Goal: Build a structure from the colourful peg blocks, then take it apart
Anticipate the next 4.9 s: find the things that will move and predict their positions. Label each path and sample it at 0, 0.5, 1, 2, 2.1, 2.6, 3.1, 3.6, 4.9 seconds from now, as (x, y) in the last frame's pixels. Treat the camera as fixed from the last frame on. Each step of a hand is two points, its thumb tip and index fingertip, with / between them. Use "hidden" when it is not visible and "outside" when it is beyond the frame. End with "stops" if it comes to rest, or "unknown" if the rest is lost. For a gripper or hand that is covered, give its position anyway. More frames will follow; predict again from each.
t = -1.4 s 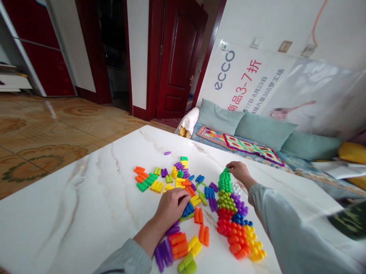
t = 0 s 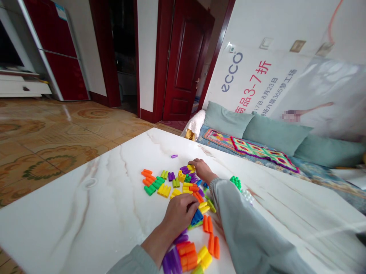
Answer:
pile of colourful peg blocks: (193, 202) (193, 202) (193, 202) (193, 202) (193, 202) (201, 208) (200, 203) (204, 205) (206, 208)
small green peg block: (206, 163) (224, 163) (232, 174) stops
left hand: (197, 203)/(201, 207) (197, 202)/(200, 206) (198, 202)/(200, 207) (197, 202)/(200, 206) (197, 202)/(200, 205) (182, 191)/(184, 190) (180, 198)/(180, 190) (175, 188)/(180, 183) (197, 209)/(189, 196)
right hand: (197, 168)/(188, 165) (227, 162)/(224, 160) (238, 173)/(229, 172) (235, 172)/(227, 165) (228, 176)/(222, 168) (180, 250)/(196, 215) (189, 246)/(193, 214) (191, 241)/(194, 217) (194, 237)/(206, 217)

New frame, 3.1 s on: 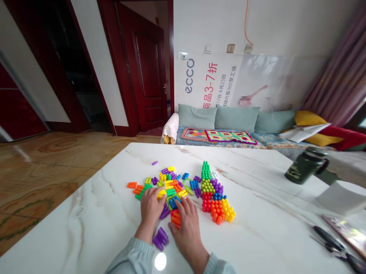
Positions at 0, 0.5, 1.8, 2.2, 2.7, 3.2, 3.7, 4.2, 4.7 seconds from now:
pile of colourful peg blocks: (181, 192) (184, 192) (183, 193) (183, 194) (184, 194) (184, 196) (183, 195) (186, 199) (189, 199)
left hand: (164, 194)/(163, 188) (159, 188)/(162, 183) (174, 196)/(169, 190) (178, 200)/(177, 198) (172, 196)/(168, 184) (155, 198)/(151, 186) (146, 183)/(150, 180) (169, 242)/(163, 208) (165, 208)/(155, 191)
right hand: (175, 224)/(175, 202) (176, 221)/(175, 204) (176, 216)/(182, 199) (179, 212)/(180, 203) (186, 209)/(192, 193) (182, 213)/(180, 203) (179, 214)/(183, 198) (181, 209)/(180, 201) (228, 175)/(224, 172)

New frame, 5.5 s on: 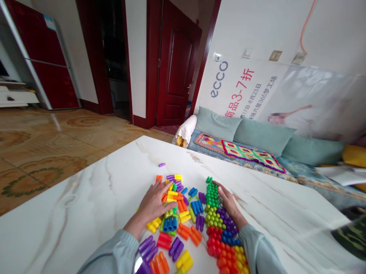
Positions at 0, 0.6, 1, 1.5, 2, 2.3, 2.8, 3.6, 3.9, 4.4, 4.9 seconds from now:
pile of colourful peg blocks: (192, 221) (186, 226) (184, 232) (181, 225) (163, 212) (153, 203) (147, 196) (142, 191) (142, 196) (144, 189) (138, 179)
left hand: (176, 203)/(172, 182) (178, 210)/(175, 183) (175, 197)/(172, 183) (170, 223)/(167, 192) (151, 200)/(152, 185) (139, 190)/(140, 178) (152, 227)/(161, 198) (157, 262)/(168, 227) outside (149, 257)/(160, 240) (187, 186)/(188, 175)
right hand: (218, 187)/(212, 182) (195, 193)/(196, 183) (188, 225)/(188, 199) (205, 248)/(209, 216) (163, 211)/(172, 195) (148, 197)/(156, 186) (204, 179)/(202, 173) (193, 205)/(197, 191) (199, 221)/(203, 209) stops

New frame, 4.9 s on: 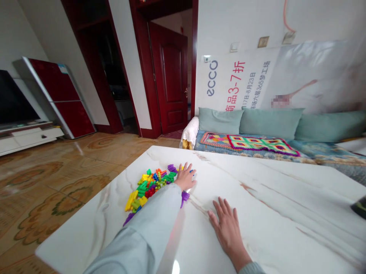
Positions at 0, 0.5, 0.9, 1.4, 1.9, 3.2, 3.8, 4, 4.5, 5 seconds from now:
pile of colourful peg blocks: (154, 184) (163, 191) (156, 190) (156, 198) (157, 197) (164, 203) (187, 213) (194, 220) (194, 225) (195, 207)
left hand: (197, 183)/(197, 173) (184, 185)/(185, 182) (186, 204)/(192, 197) (144, 240)/(141, 216) (144, 237)/(138, 215) (149, 181)/(150, 176) (178, 184)/(177, 177) (187, 188)/(187, 180) outside/(171, 221) (188, 257)/(189, 222)
right hand: (209, 211)/(214, 202) (209, 211)/(213, 202) (209, 211)/(213, 202) (208, 212)/(213, 202) (166, 233)/(174, 210) (174, 180)/(175, 175) (202, 189)/(202, 184) (213, 196)/(213, 191) (217, 231)/(219, 211) (209, 219)/(207, 204)

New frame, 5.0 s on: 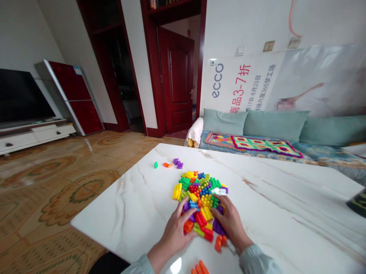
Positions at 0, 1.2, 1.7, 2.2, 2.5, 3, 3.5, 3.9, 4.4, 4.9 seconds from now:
left hand: (195, 235)/(196, 208) (173, 164)/(167, 159) (184, 169)/(183, 166) (176, 176)/(179, 173) (176, 176)/(178, 175) (187, 178)/(185, 171) (179, 177)/(182, 174) (185, 208)/(183, 186) (179, 245)/(171, 206) (179, 242)/(172, 207)

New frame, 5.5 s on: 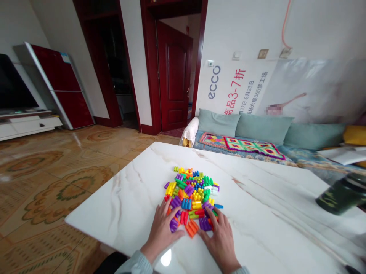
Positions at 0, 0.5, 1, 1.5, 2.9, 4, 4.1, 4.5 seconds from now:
left hand: (181, 232)/(180, 207) (182, 215)/(186, 215) (192, 197)/(187, 172) (189, 201)/(184, 182) (180, 251)/(178, 200) (185, 204)/(180, 187) (185, 203)/(180, 187) (175, 193)/(173, 183)
right hand: (200, 226)/(206, 206) (205, 217)/(205, 214) (202, 184)/(205, 176) (201, 195)/(208, 185) (208, 246)/(215, 207) (193, 179)/(196, 173) (195, 179)/(196, 175) (205, 180)/(205, 178)

